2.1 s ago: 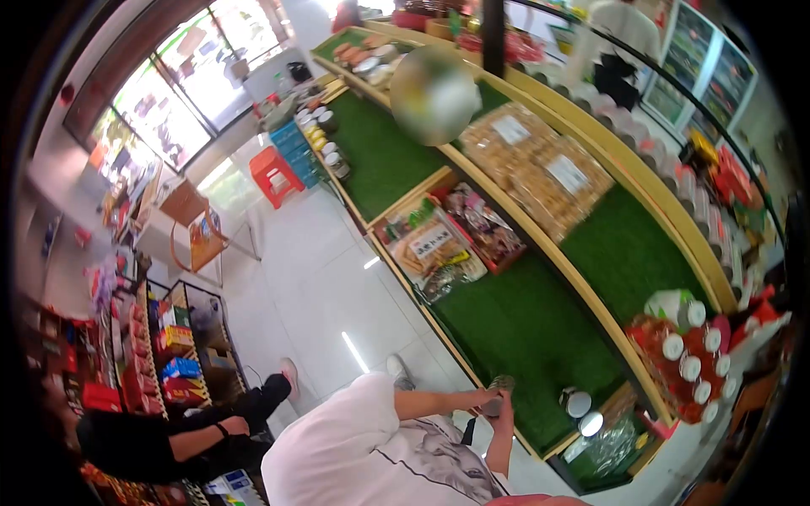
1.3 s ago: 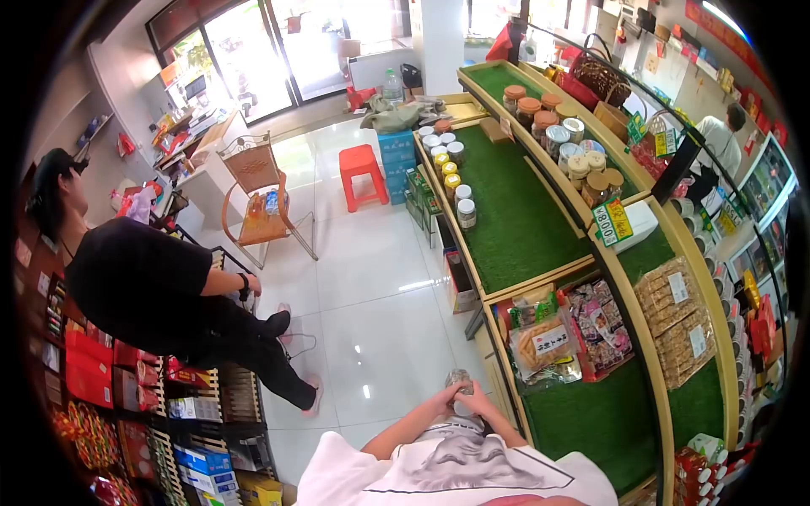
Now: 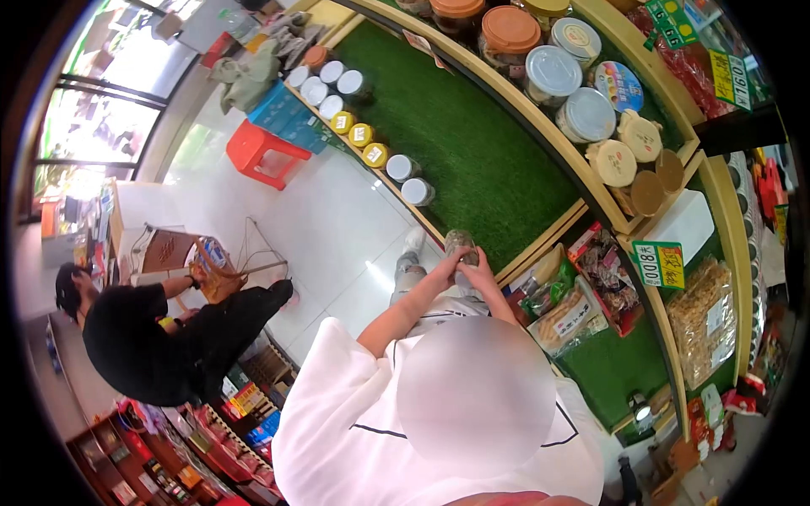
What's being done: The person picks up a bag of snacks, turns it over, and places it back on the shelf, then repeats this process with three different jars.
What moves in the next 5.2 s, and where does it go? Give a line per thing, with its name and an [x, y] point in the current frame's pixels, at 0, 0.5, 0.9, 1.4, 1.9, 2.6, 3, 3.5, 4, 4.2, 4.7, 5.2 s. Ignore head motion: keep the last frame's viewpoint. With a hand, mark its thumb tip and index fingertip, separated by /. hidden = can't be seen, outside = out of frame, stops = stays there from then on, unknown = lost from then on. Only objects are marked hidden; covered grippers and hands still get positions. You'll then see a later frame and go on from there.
clear jar with grey lid: [462, 249] [435, 209] stops
dark jar with silver lid and white label: [638, 405] [638, 405] [638, 405] [638, 405] [638, 405] [638, 405] [638, 405] [638, 405] [633, 411] [624, 409] [591, 407] [525, 417]
left hand: [466, 247]/[473, 254] [423, 199]/[441, 206] [425, 209]/[441, 213] [445, 240]/[451, 251] [482, 384]/[480, 377] [561, 426]/[555, 422] [600, 412]/[595, 409] [647, 409]/[648, 401] [645, 419]/[647, 413] [636, 416]/[635, 410] [601, 425]/[599, 410] [536, 418]/[519, 406]
right hand: [457, 264]/[478, 246] [419, 213]/[442, 197] [420, 213]/[439, 187] [452, 330]/[462, 332] [442, 433]/[441, 427] [490, 443]/[487, 438] [590, 446]/[587, 440] [637, 429]/[636, 421] [644, 421]/[645, 414] [639, 419]/[633, 411] [606, 412]/[593, 407] [522, 472]/[528, 448]

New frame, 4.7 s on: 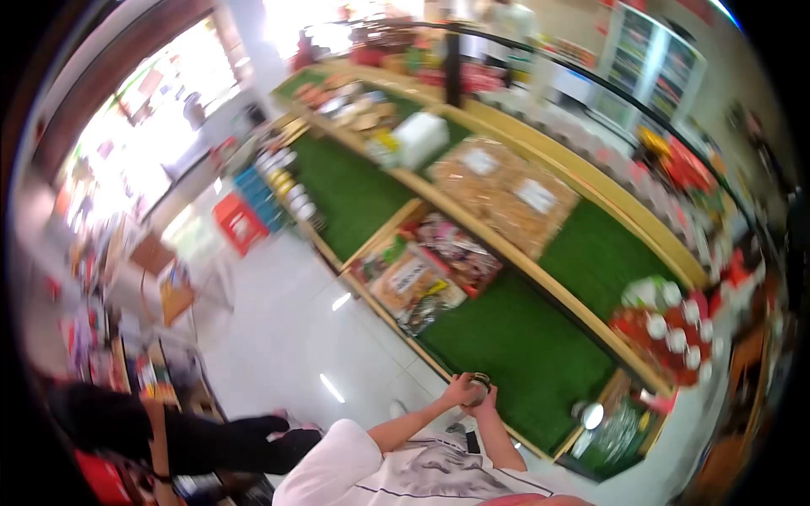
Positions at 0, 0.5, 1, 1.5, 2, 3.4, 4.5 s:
dark jar with silver lid and white label: [476, 390] [358, 362] [318, 307] [280, 231] [258, 179] [287, 161] [285, 163]
left hand: [480, 391]/[472, 374] [370, 358]/[359, 355] [312, 293]/[307, 295] [279, 227]/[267, 218] [247, 180]/[245, 172] [282, 156]/[284, 152] [242, 209]/[241, 212]
right hand: [490, 383]/[471, 381] [323, 374]/[340, 360] [312, 294]/[312, 304] [286, 224]/[286, 228] [260, 167]/[264, 172] [286, 158]/[296, 160] [253, 267]/[256, 273]

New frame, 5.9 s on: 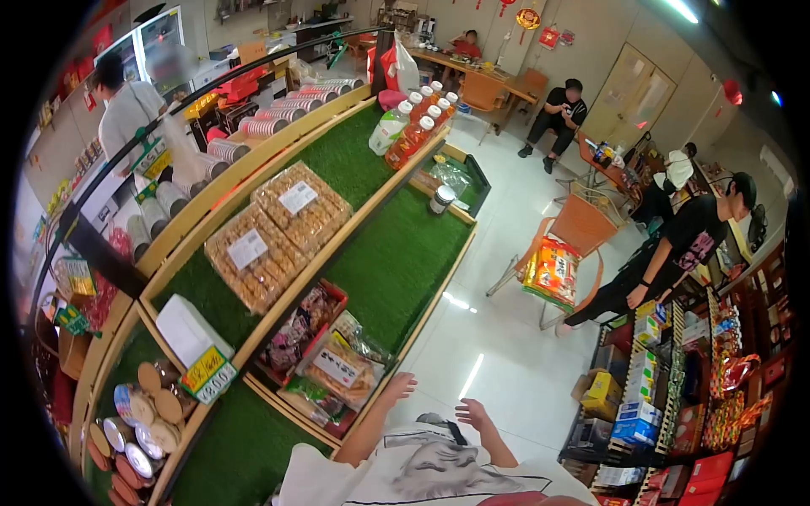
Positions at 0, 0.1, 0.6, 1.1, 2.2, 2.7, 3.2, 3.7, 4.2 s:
dark jar with silver lid and white label: [442, 199] [442, 199] [442, 199] [441, 206] [408, 403] [388, 487] outside outside outside
left hand: [413, 375]/[413, 377] [413, 362]/[414, 365] [428, 261]/[426, 264] [439, 187]/[433, 195] [442, 399]/[415, 419] [402, 490]/[394, 505] outside outside outside
right hand: [463, 400]/[461, 400] [462, 381]/[457, 382] [460, 229]/[461, 234] [449, 194]/[451, 192] [417, 393]/[411, 399] [391, 492]/[381, 490] outside outside outside

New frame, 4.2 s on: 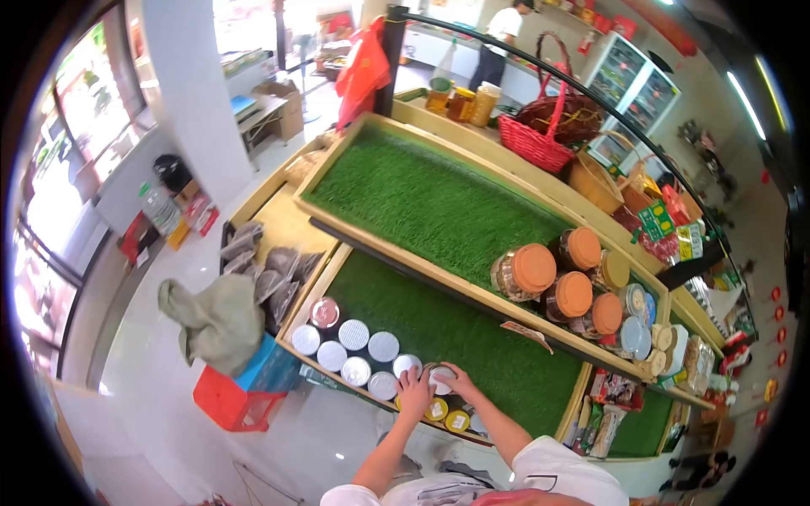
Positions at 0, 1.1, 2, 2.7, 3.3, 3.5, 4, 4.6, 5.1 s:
left hand: [434, 385]/[427, 367] [439, 393]/[443, 375] [513, 454]/[516, 434] [509, 441]/[519, 427] [511, 439]/[519, 426] [513, 438]/[519, 427] [503, 439]/[514, 425] [506, 438]/[517, 426] [506, 459]/[521, 437]
right hand: [437, 376]/[442, 364] [527, 408]/[531, 392] outside [541, 445]/[536, 438] [518, 428]/[522, 424] [521, 429]/[522, 426] [536, 436]/[528, 437] [522, 433]/[526, 434] [523, 432]/[526, 431]

